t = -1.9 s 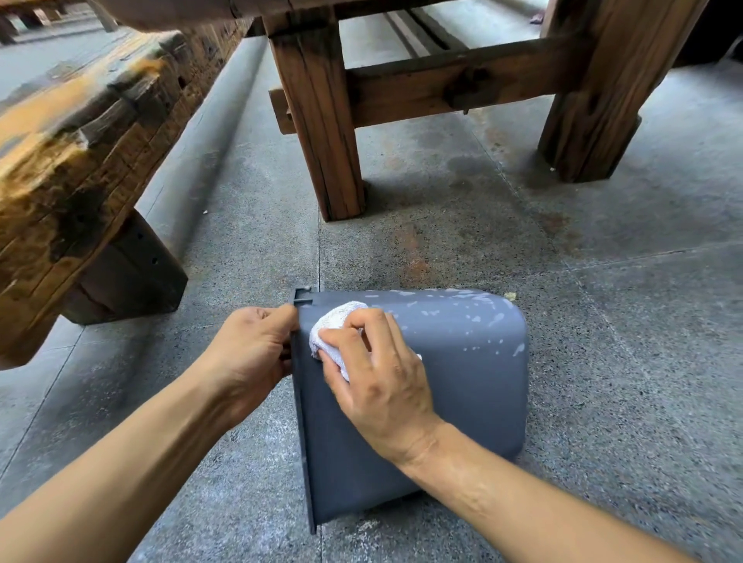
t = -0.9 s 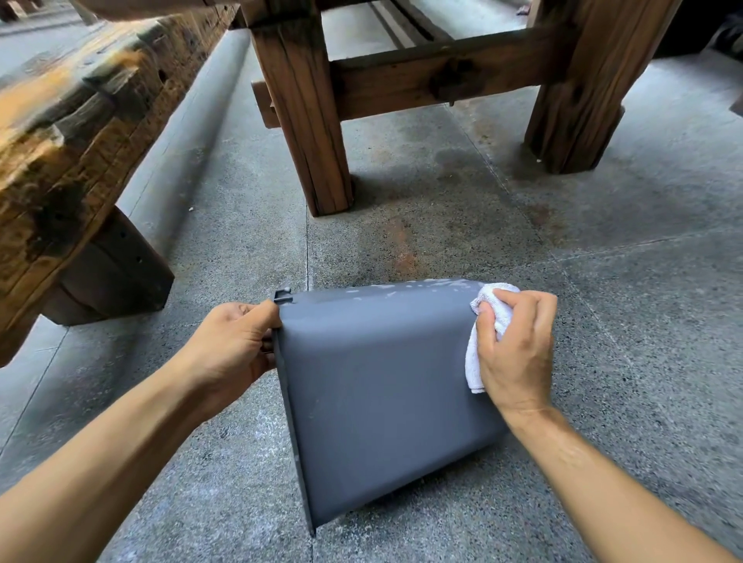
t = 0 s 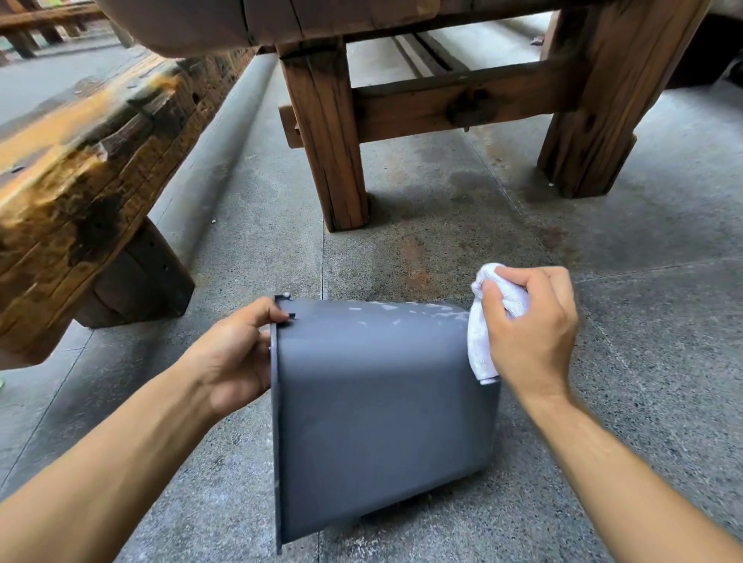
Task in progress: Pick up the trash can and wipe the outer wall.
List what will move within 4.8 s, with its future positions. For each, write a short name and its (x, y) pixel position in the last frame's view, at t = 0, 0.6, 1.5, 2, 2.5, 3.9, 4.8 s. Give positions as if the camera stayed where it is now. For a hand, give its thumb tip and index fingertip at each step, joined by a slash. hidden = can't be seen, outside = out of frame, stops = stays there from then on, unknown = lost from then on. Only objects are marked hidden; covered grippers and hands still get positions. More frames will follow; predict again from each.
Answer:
gray plastic trash can: (381, 409) (375, 359) (364, 354) (366, 353) (367, 361) (359, 366) (368, 372)
white towel: (490, 316) (337, 342) (396, 338) (473, 335) (509, 338) (423, 317) (503, 330)
left hand: (287, 327)/(305, 323) (315, 343)/(326, 319) (288, 377)/(296, 328) (289, 375)/(294, 324) (276, 297)/(277, 328) (286, 306)/(288, 332) (266, 301)/(301, 331)
right hand: (491, 284)/(498, 276) (327, 320)/(327, 311) (387, 321)/(389, 309) (472, 310)/(473, 299) (511, 309)/(510, 298) (412, 297)/(413, 288) (500, 296)/(495, 292)

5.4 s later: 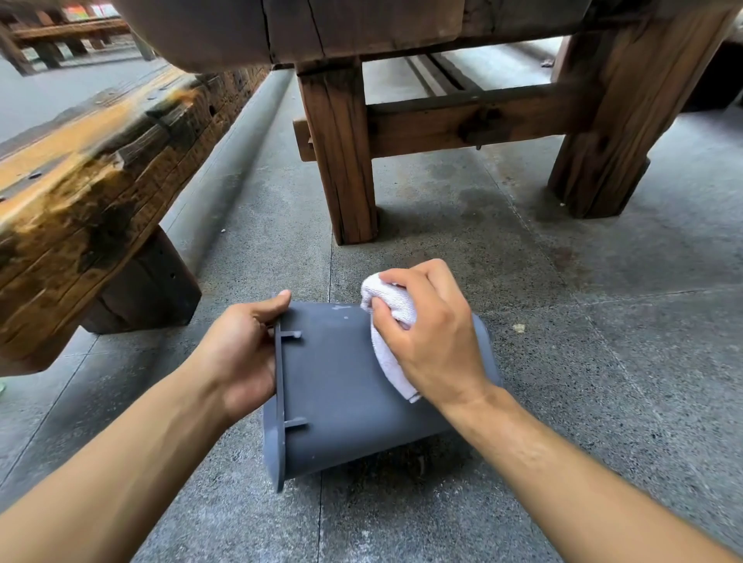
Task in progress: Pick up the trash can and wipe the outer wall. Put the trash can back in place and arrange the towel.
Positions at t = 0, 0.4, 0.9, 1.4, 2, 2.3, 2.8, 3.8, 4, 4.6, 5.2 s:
gray plastic trash can: (374, 385) (393, 387) (385, 389) (384, 406) (379, 410) (376, 409) (375, 402) (355, 343) (356, 328) (402, 331) (394, 325)
white towel: (390, 327) (334, 336) (441, 347) (507, 365) (374, 327) (356, 364) (469, 404) (472, 473) (461, 473) (482, 460) (479, 436)
left hand: (297, 301)/(326, 318) (310, 313)/(338, 315) (299, 326)/(319, 329) (282, 308)/(326, 341) (301, 334)/(335, 357) (291, 322)/(327, 360) (298, 319)/(319, 352) (355, 346)/(354, 340) (399, 348)/(396, 348) (310, 309)/(320, 312) (291, 319)/(334, 337)
right hand: (381, 299)/(386, 279) (330, 312)/(331, 302) (436, 315)/(437, 310) (505, 336)/(505, 330) (368, 332)/(370, 331) (347, 351)/(351, 348) (456, 380)/(455, 374) (448, 449)/(431, 400) (442, 451)/(431, 394) (462, 437)/(462, 394) (456, 414)/(450, 375)

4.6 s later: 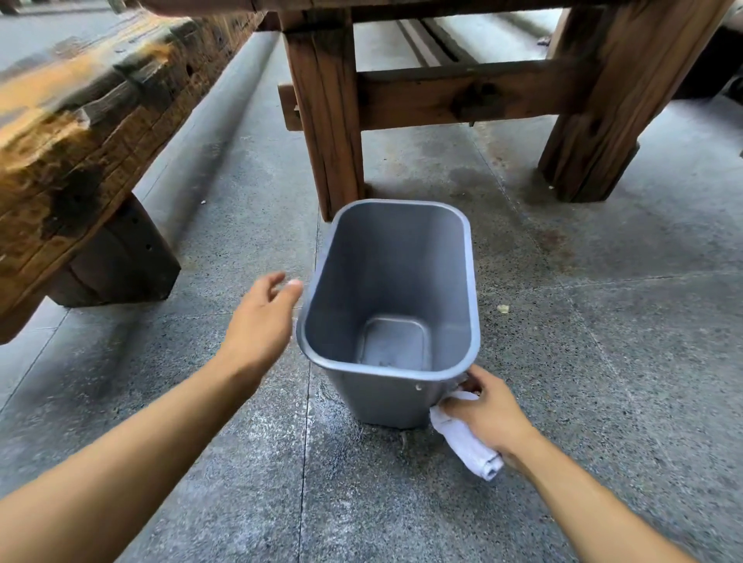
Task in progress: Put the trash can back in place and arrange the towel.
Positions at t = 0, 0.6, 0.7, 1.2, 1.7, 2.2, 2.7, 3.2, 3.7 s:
gray plastic trash can: (390, 308) (382, 302) (374, 280) stops
white towel: (464, 435) (462, 412) (462, 426) (454, 539) hidden hidden hidden outside outside
left hand: (296, 283)/(306, 287) (276, 293)/(320, 313) (269, 307)/(309, 332) (405, 489)/(414, 524) unknown
right hand: (445, 413)/(446, 372) (440, 391)/(435, 353) (440, 397)/(440, 353) (426, 495)/(407, 495) unknown

